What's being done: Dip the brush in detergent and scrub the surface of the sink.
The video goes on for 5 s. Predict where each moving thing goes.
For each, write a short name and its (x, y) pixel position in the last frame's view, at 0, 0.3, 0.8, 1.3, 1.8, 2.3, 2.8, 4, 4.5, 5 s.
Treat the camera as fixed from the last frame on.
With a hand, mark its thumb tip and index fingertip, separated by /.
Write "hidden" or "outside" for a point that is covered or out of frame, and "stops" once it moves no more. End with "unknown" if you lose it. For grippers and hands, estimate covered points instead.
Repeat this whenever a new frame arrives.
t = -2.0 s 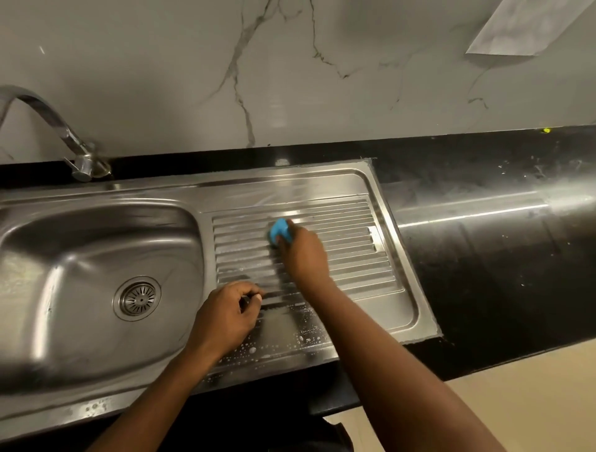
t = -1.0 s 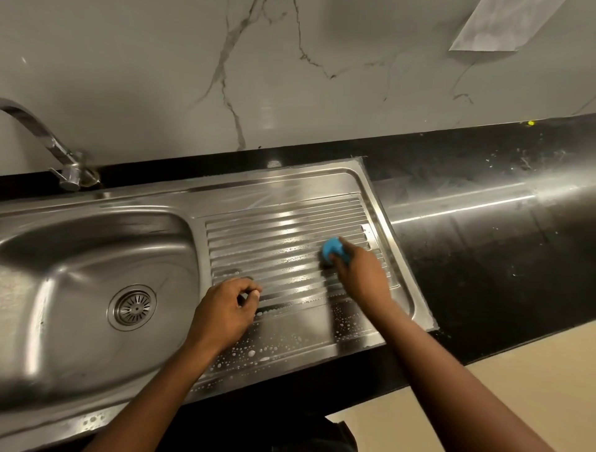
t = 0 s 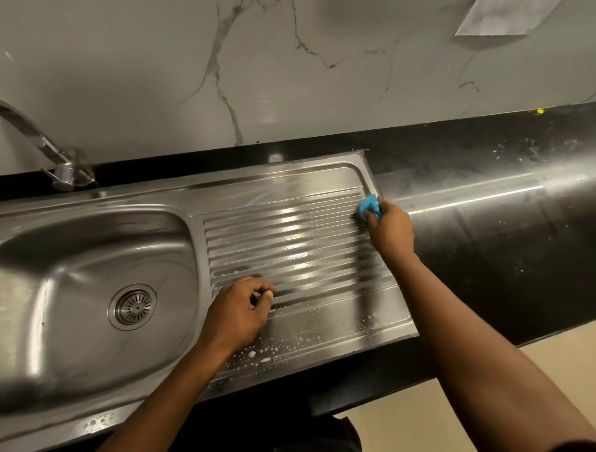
blue scrub brush: (369, 208) (309, 220) (320, 215) (325, 216) (202, 238) (272, 219) (241, 217) (284, 210) (351, 199) (249, 214)
left hand: (271, 292)/(277, 291) (267, 287)/(273, 284) (257, 284)/(264, 282) (235, 292)/(242, 289) (198, 310)/(205, 308) (163, 320)/(176, 317) (171, 316)/(178, 314) (214, 295)/(221, 293) (229, 291)/(235, 289) (234, 289)/(240, 286)
right hand: (368, 210)/(377, 199) (310, 224)/(318, 207) (322, 215)/(326, 208) (326, 216)/(332, 204) (204, 244)/(210, 220) (270, 222)/(281, 211) (240, 220)/(248, 207) (282, 211)/(290, 206) (352, 202)/(359, 197) (249, 217)/(253, 210)

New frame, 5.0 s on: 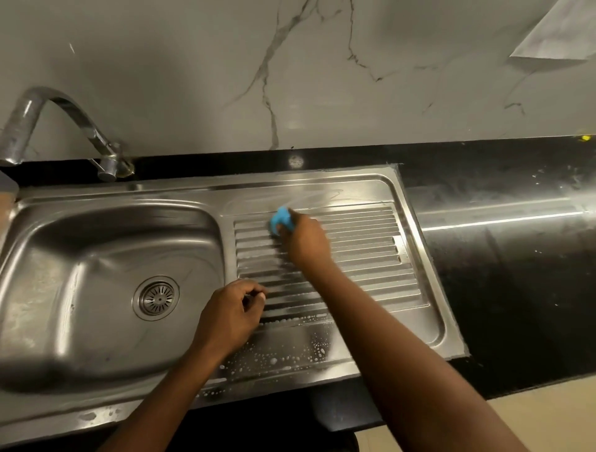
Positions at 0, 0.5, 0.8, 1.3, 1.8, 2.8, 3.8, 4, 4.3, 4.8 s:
blue scrub brush: (281, 220) (389, 204) (289, 210) (388, 198) (284, 200) (322, 193) (385, 178) (354, 182) (253, 197) (315, 199)
left hand: (263, 294)/(269, 292) (273, 292)/(278, 290) (275, 292)/(281, 289) (277, 288)/(283, 286) (266, 289)/(271, 285) (273, 280)/(278, 276) (270, 278)/(274, 274) (269, 280)/(273, 276) (254, 282)/(259, 278) (211, 307)/(217, 305)
right hand: (282, 223)/(285, 216) (389, 206)/(395, 206) (291, 216)/(296, 202) (388, 201)/(394, 199) (285, 203)/(288, 196) (323, 197)/(328, 188) (383, 181)/(394, 182) (351, 184)/(357, 188) (253, 206)/(261, 193) (312, 203)/(323, 203)

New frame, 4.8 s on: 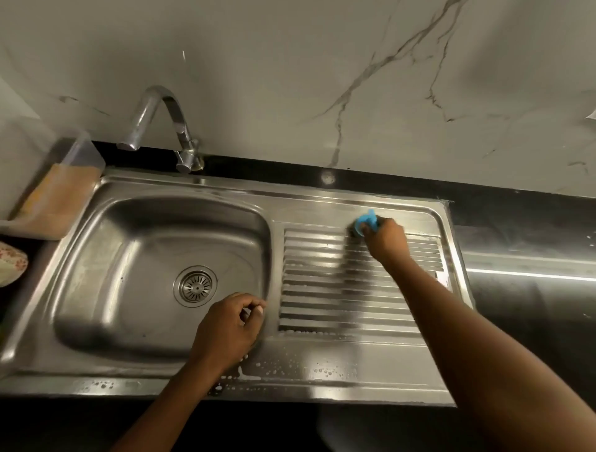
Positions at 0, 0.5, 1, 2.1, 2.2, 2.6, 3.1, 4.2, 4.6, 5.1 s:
blue scrub brush: (366, 222) (318, 231) (270, 237) (205, 261) (151, 265) outside outside (292, 207) (277, 200) (401, 209)
left hand: (259, 307)/(265, 306) (231, 312)/(236, 312) (223, 316)/(229, 315) (115, 328)/(129, 323) (93, 335)/(107, 331) (27, 373)/(37, 369) outside/(13, 376) (219, 287)/(227, 286) (240, 286)/(247, 283) (274, 286)/(279, 286)
right hand: (363, 225)/(372, 227) (318, 234)/(326, 221) (271, 239)/(283, 224) (198, 263)/(211, 265) (146, 269)/(156, 270) outside outside (287, 205)/(297, 202) (275, 204)/(284, 196) (400, 211)/(407, 212)

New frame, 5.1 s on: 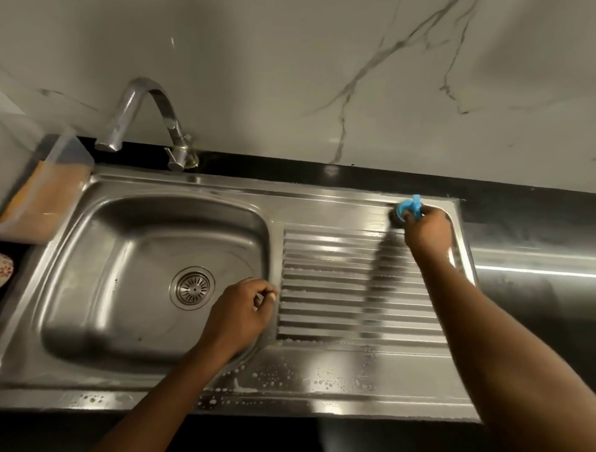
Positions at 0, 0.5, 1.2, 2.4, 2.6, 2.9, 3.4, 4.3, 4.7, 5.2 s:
blue scrub brush: (409, 209) (376, 205) (281, 201) (196, 194) (246, 198) (252, 192) (260, 198) (198, 193) (182, 193) (125, 189)
left hand: (272, 293)/(278, 294) (301, 291)/(306, 289) (282, 292)/(288, 291) (184, 296)/(189, 290) (176, 298)/(182, 292) (167, 292)/(175, 287) (163, 292)/(170, 287) (134, 289)/(141, 285) (129, 289)/(136, 286) (105, 286)/(112, 283)
right hand: (408, 212)/(415, 212) (376, 209)/(380, 207) (282, 211)/(291, 201) (208, 205)/(209, 175) (246, 202)/(257, 190) (252, 197)/(266, 178) (259, 200)/(277, 190) (196, 197)/(211, 194) (185, 200)/(196, 181) (127, 194)/(139, 173)

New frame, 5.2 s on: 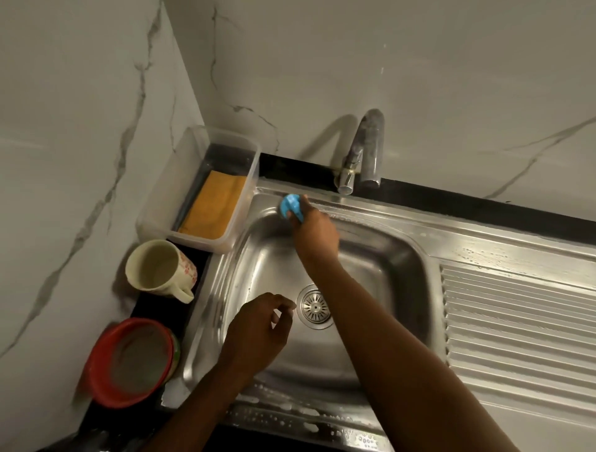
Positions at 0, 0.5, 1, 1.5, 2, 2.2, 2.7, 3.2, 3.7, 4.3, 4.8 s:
blue scrub brush: (292, 207) (289, 203) (270, 196) (256, 208) (257, 190) (251, 212) (279, 199) (253, 240) (236, 273) (218, 313) (247, 382)
clear plastic container with orange cloth: (204, 190) (204, 190) (204, 190) (205, 181) (205, 177) (203, 176) (205, 178) (209, 179) (207, 186) stops
left hand: (290, 307)/(295, 305) (278, 292)/(284, 284) (236, 241)/(221, 210) (223, 240)/(217, 244) (223, 229)/(216, 236) (224, 230)/(216, 238) (220, 239)/(214, 243) (232, 227)/(223, 216) (219, 245)/(207, 212) (199, 292)/(190, 273) (196, 318)/(192, 301)
right hand: (295, 212)/(304, 192) (291, 208)/(301, 193) (270, 200)/(279, 186) (257, 211)/(264, 199) (259, 193)/(270, 188) (249, 215)/(256, 205) (283, 202)/(292, 185) (250, 244)/(260, 228) (232, 278)/(245, 259) (214, 319)/(222, 290) (249, 389)/(248, 359)

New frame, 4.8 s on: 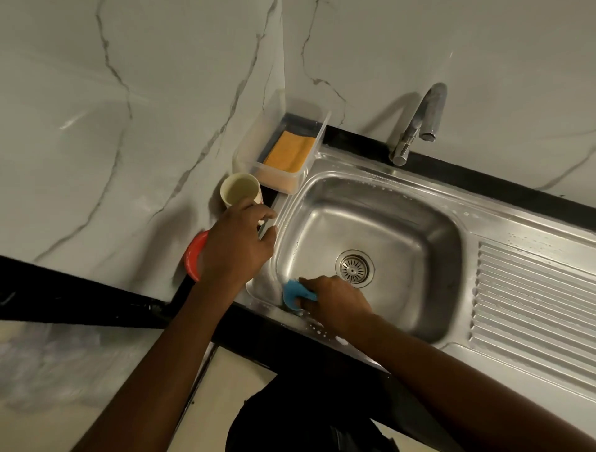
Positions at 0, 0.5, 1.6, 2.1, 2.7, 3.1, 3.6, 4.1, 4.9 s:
blue scrub brush: (297, 294) (316, 302) (210, 259) (240, 246) (292, 256) (296, 248) (301, 236) (304, 233) (293, 274)
left hand: (273, 226)/(271, 214) (267, 272)/(264, 263) (195, 288)/(195, 285) (221, 252)/(224, 250) (292, 249)/(291, 266) (285, 239)/(290, 250) (291, 232)/(286, 250) (299, 235)/(297, 251) (287, 237)/(291, 248)
right hand: (299, 298)/(299, 280) (315, 310)/(322, 299) (210, 265)/(215, 246) (247, 243)/(248, 243) (295, 254)/(289, 262) (299, 266)/(291, 256) (299, 247)/(297, 238) (303, 248)/(299, 242) (296, 274)/(292, 281)

